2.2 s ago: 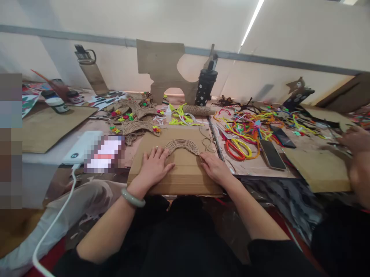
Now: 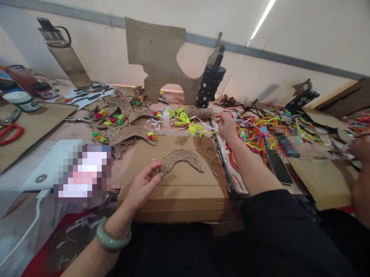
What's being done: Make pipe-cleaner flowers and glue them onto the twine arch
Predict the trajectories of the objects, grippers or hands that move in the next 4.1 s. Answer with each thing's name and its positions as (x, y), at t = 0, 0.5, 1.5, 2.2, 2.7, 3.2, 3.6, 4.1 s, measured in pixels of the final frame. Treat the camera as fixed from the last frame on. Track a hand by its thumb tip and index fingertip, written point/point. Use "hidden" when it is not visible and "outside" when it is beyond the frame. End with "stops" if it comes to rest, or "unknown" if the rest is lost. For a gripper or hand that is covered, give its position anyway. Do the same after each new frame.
white tape roll: (219, 120) (237, 125) (196, 173) (180, 198) (178, 208) (185, 204) (187, 185) (190, 184)
left hand: (163, 173)/(163, 165) (164, 172)/(163, 164) (161, 171)/(165, 165) (181, 184)/(178, 186) (173, 191)/(168, 196) (160, 188)/(155, 199) (170, 201)/(169, 209) (181, 233)/(176, 241)
right hand: (220, 122)/(213, 117) (242, 123)/(234, 118) (200, 160)/(196, 146) (185, 191)/(175, 175) (186, 200)/(182, 198) (195, 191)/(191, 189) (197, 186)/(194, 182) (198, 188)/(197, 184)

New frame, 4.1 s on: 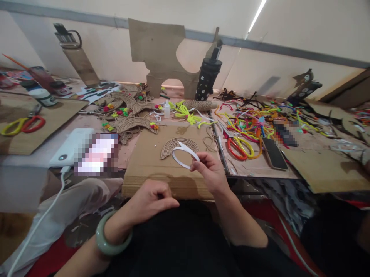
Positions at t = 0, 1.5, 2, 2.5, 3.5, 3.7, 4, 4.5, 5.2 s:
white tape roll: (185, 157) (168, 160) (200, 124) (195, 127) stops
long pink pipe cleaner with flower: hidden hidden hidden hidden hidden hidden (239, 124) (231, 126) (213, 130)
left hand: (178, 196)/(173, 203) (162, 160)/(165, 167) (175, 163)/(174, 167) (173, 161)/(171, 165) (174, 157)/(172, 161) (175, 157)/(173, 161) (174, 157)/(173, 161) (174, 157)/(172, 161) (168, 152)/(170, 151)
right hand: (192, 162)/(192, 160) (166, 177)/(164, 175) (198, 136)/(197, 137) (218, 126)/(214, 127) (238, 129)/(240, 127) (238, 130)/(240, 128) (242, 118)/(244, 116) unknown

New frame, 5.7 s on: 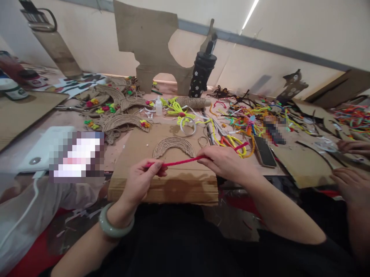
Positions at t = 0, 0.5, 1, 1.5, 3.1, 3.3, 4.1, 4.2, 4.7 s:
long pink pipe cleaner with flower: (197, 159) (198, 173) (180, 198) (183, 251) (170, 190) (172, 190) (183, 204) (184, 205) (186, 198)
large scissors with orange and yellow handles: (231, 141) (231, 141) (231, 141) (231, 141) (238, 132) (262, 115) (247, 186) (248, 187) (253, 182)
left hand: (160, 161)/(162, 164) (155, 164)/(154, 166) (181, 171)/(182, 176) (208, 235)/(205, 248) (184, 164)/(185, 165) (189, 164)/(187, 168) (206, 172)/(206, 176) (206, 173)/(207, 178) (204, 162)/(202, 164)
right hand: (198, 160)/(198, 160) (199, 169)/(201, 177) (206, 157)/(204, 164) (203, 224)/(194, 225) (239, 137)/(242, 126) (250, 131)/(269, 114) (237, 195)/(231, 174) (238, 196)/(231, 177) (239, 187)/(235, 177)

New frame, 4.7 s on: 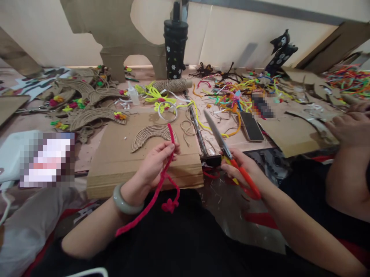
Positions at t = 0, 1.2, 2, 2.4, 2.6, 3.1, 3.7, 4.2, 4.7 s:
long pink pipe cleaner with flower: (161, 185) (155, 150) (159, 145) (168, 141) (177, 138) (178, 136) (171, 111) (186, 118) (189, 117)
large scissors with orange and yellow handles: (230, 158) (170, 151) (162, 151) (173, 150) (179, 148) (182, 153) (223, 147) (219, 151) (218, 148)
left hand: (178, 146)/(178, 147) (128, 143)/(128, 142) (146, 158)/(169, 159) (174, 155)/(177, 158) (175, 145)/(184, 151) (185, 144)/(186, 153) (173, 125)/(170, 126) (179, 124)/(178, 126) (183, 125)/(183, 128)
right hand: (219, 165)/(217, 156) (164, 161)/(161, 141) (174, 143)/(160, 141) (183, 141)/(172, 138) (189, 138)/(179, 135) (191, 142)/(179, 141) (216, 159)/(212, 139) (213, 158)/(208, 147) (209, 152)/(205, 149)

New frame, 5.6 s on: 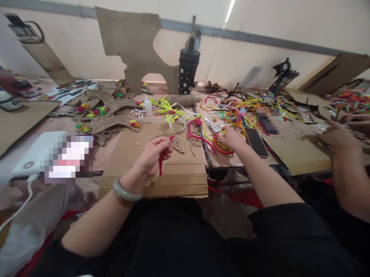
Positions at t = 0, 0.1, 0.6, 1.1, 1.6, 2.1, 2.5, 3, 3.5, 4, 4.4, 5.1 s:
long pink pipe cleaner with flower: (195, 132) (195, 132) (195, 132) (188, 126) (175, 120) stops
short pink pipe cleaner piece: (162, 155) (157, 156) (152, 151) (151, 139) (142, 147) (145, 143) (143, 145) (138, 140) (137, 139) (137, 139) (138, 140) (142, 144)
left hand: (174, 141)/(170, 142) (169, 142)/(167, 143) (160, 145)/(161, 148) (143, 148)/(145, 150) (141, 147)/(144, 146) (137, 145)/(142, 147) (141, 147)/(143, 149) (141, 141)/(143, 143) (138, 138)/(138, 142) (138, 140)/(139, 141) (139, 142)/(138, 141) (143, 145)/(143, 145)
right hand: (218, 136)/(223, 129) (218, 136)/(222, 132) (163, 141)/(159, 143) (191, 138)/(188, 137) (142, 148)/(139, 147) (146, 141)/(143, 144) (144, 143)/(143, 146) (143, 142)/(137, 142) (144, 145)/(135, 140) (145, 142)/(137, 141) (145, 143)/(140, 145) (148, 145)/(146, 147)

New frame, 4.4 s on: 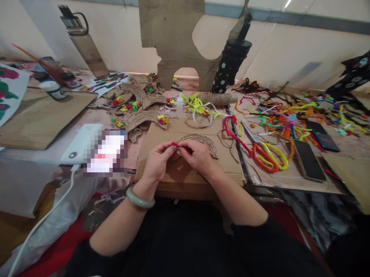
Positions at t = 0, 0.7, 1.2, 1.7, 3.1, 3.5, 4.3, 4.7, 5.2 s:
short pink pipe cleaner piece: (175, 144) (177, 147) (179, 148) (177, 145) (173, 145) (178, 149) (181, 152) (181, 152) (181, 163)
left hand: (178, 147)/(174, 144) (178, 149)/(178, 148) (181, 152)/(180, 152) (179, 149)/(178, 150) (177, 146)/(177, 146) (181, 152)/(182, 152) (181, 152)/(183, 155) (183, 150)/(182, 153) (184, 152)/(182, 159)
right hand: (180, 148)/(175, 149) (183, 149)/(180, 151) (182, 147)/(179, 150) (184, 146)/(180, 148) (179, 149)/(171, 145) (181, 148)/(179, 150) (183, 148)/(184, 154) (184, 148)/(183, 152) (183, 146)/(178, 150)

